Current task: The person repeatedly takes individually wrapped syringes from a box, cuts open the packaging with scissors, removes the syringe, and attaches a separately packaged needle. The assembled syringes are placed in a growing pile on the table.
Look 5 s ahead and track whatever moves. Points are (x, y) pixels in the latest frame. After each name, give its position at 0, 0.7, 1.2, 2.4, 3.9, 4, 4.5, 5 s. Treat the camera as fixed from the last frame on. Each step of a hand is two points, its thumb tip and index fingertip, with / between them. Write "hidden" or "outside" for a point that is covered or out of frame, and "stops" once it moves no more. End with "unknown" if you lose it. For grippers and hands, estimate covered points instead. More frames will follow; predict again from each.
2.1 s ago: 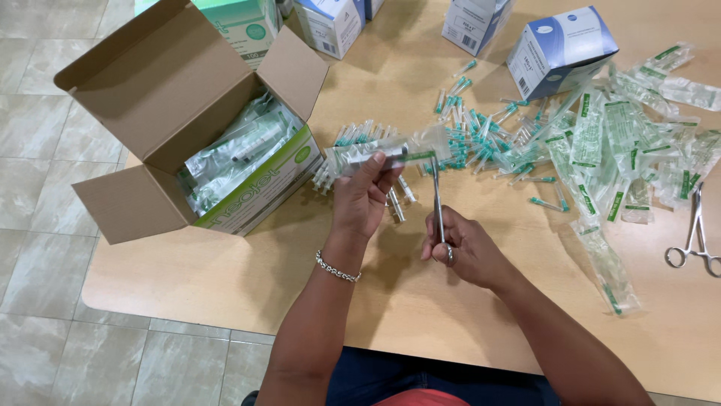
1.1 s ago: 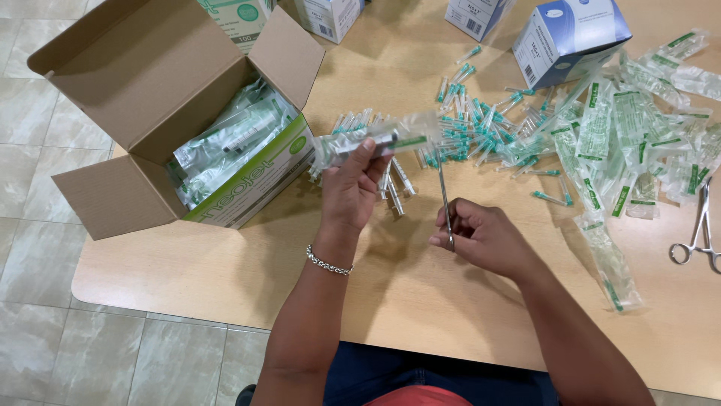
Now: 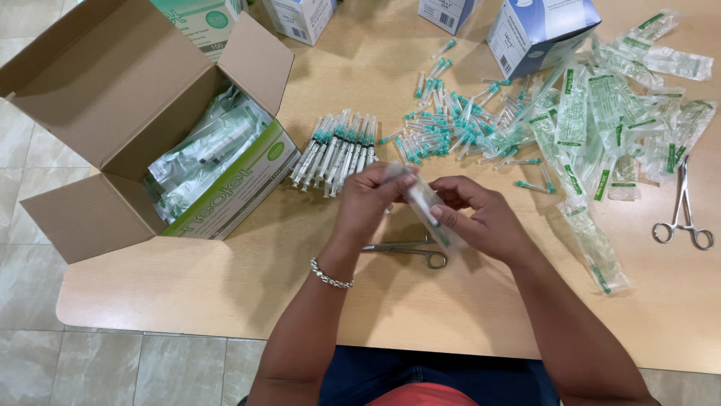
clear and green syringe wrapper: (422, 203) (482, 171) (475, 174) (447, 193) hidden hidden hidden hidden
plastic syringe: (420, 201) (471, 182) (462, 183) (440, 197) (369, 152) (379, 155) (420, 187) (423, 190)
capped needle with teal hub: (530, 186) (530, 186) (530, 186) (530, 186) (527, 188) (528, 187) (467, 184) (455, 188)
left hand: (416, 175)/(411, 174) (457, 215)/(456, 200) (448, 202)/(448, 194) (437, 204)/(437, 206) (370, 155)/(379, 135) (380, 161)/(387, 140) (419, 192)/(435, 174) (420, 196)/(436, 180)
right hand: (433, 211)/(432, 185) (479, 165)/(515, 133) (476, 168)/(500, 151) (444, 193)/(453, 189) (536, 194)/(533, 176) (542, 196)/(534, 183) (468, 186)/(462, 180) (457, 185)/(449, 181)

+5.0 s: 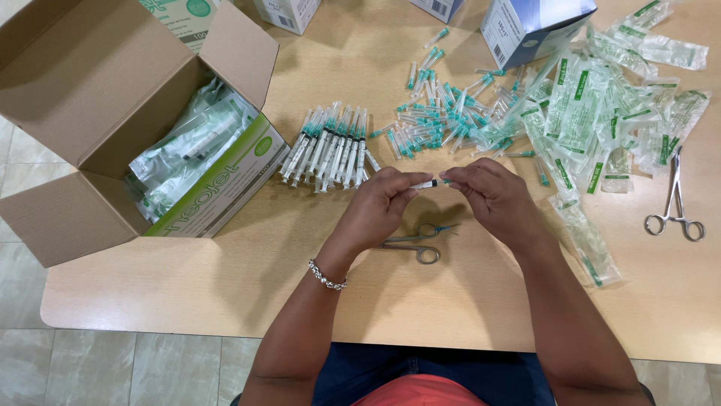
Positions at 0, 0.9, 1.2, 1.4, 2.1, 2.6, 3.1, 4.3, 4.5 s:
steel scissors: (401, 242) (401, 242) (401, 242) (401, 242) (401, 242) (391, 245) (393, 251) (416, 203) (419, 200)
plastic syringe: (417, 185) (426, 189) (354, 155) hidden hidden hidden hidden hidden hidden
capped needle with teal hub: (449, 183) (450, 188) (368, 143) hidden hidden hidden hidden hidden hidden
clear and green syringe wrapper: hidden hidden hidden hidden hidden (160, 96) (358, 141) (368, 153) (364, 151)
plastic syringe: hidden hidden hidden hidden hidden (158, 90) (348, 133) (350, 151) (348, 148)
left hand: (414, 191)/(430, 175) (424, 193)/(434, 182) (365, 155)/(369, 159) (302, 144)/(304, 129) (205, 138)/(190, 102) (159, 99)/(161, 104) (356, 144)/(350, 127) (360, 147)/(354, 143) (358, 146)/(350, 142)
right hand: (451, 180)/(443, 175) (452, 182)/(449, 195) (448, 176)/(450, 161) (429, 190)/(427, 185) (429, 189)/(425, 185) (430, 247)/(425, 234) (430, 248)/(421, 235) (411, 240)/(406, 227) (414, 237)/(409, 225)

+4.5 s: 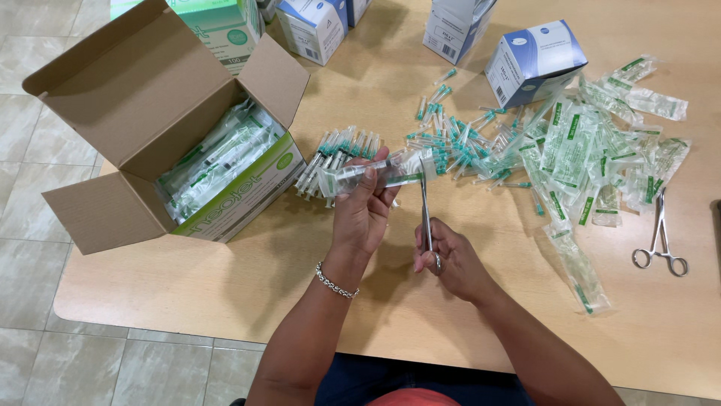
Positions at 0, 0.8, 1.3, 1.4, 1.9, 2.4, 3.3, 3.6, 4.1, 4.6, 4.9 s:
steel scissors: (427, 220) (417, 225) (400, 255) (407, 256) stops
clear and green syringe wrapper: (377, 174) (360, 167) (383, 174) (400, 182) (443, 205) (465, 198) (463, 207) (503, 196) (610, 133) (576, 156) (576, 156)
plastic syringe: (363, 170) (346, 167) (367, 170) (383, 177) (424, 205) (444, 208) (442, 216) (454, 218) (408, 184) (390, 177) (390, 183)
left hand: (372, 169)/(365, 164) (354, 162)/(348, 158) (383, 171)/(379, 163) (396, 180)/(392, 170) (411, 191)/(412, 186) (449, 222)/(428, 174) (444, 225)/(443, 233) (450, 227)/(445, 237) (413, 195)/(414, 195) (398, 183)/(379, 148) (395, 183)/(375, 166)
right hand: (419, 255)/(415, 245) (409, 262)/(415, 249) (424, 266)/(417, 253) (424, 250)/(426, 242) (444, 222)/(445, 209) (445, 225)/(453, 184) (448, 211)/(447, 208) (503, 186)/(499, 186) (635, 175)/(650, 183) (540, 182)/(552, 169) (525, 192)/(520, 183)

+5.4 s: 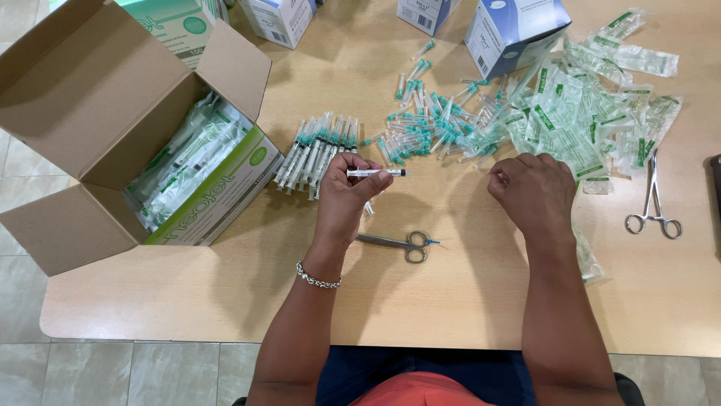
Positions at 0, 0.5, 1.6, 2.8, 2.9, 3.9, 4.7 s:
plastic syringe: (375, 173) (385, 179) (402, 189) hidden hidden hidden hidden
capped needle with teal hub: (491, 171) (466, 171) (443, 187) hidden hidden hidden hidden
left hand: (384, 171)/(363, 167) (393, 177)/(372, 178) (410, 190)/(403, 185) (330, 162)/(323, 151) (329, 160)/(323, 149) (184, 156)/(166, 157) (371, 159)/(358, 150)
right hand: (498, 176)/(502, 174) (475, 168)/(478, 160) (447, 182)/(443, 186) (478, 170)/(476, 160) (477, 169)/(475, 161) (437, 203)/(434, 197) (414, 256)/(408, 240)

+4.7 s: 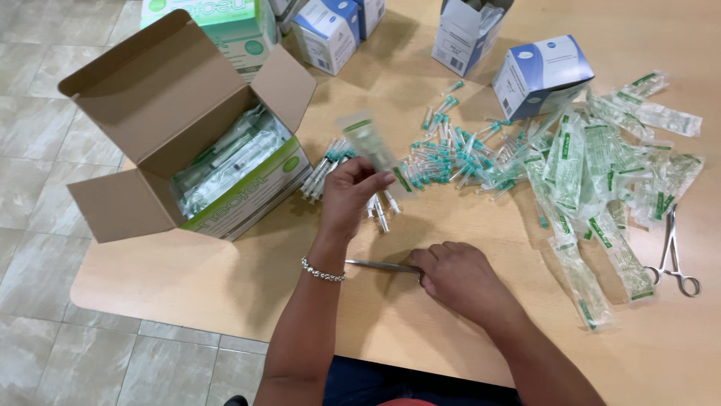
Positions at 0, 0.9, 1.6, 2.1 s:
steel scissors: (394, 267) (425, 228) (429, 223) (419, 235)
wrapped syringe: (375, 155) (375, 175) (379, 177) (353, 171)
left hand: (394, 178)/(384, 169) (397, 174)/(396, 174) (403, 177)/(402, 179) (372, 164)/(373, 166)
right hand: (424, 277)/(420, 261) (409, 268)/(413, 253) (409, 258)/(418, 254) (413, 280)/(432, 260)

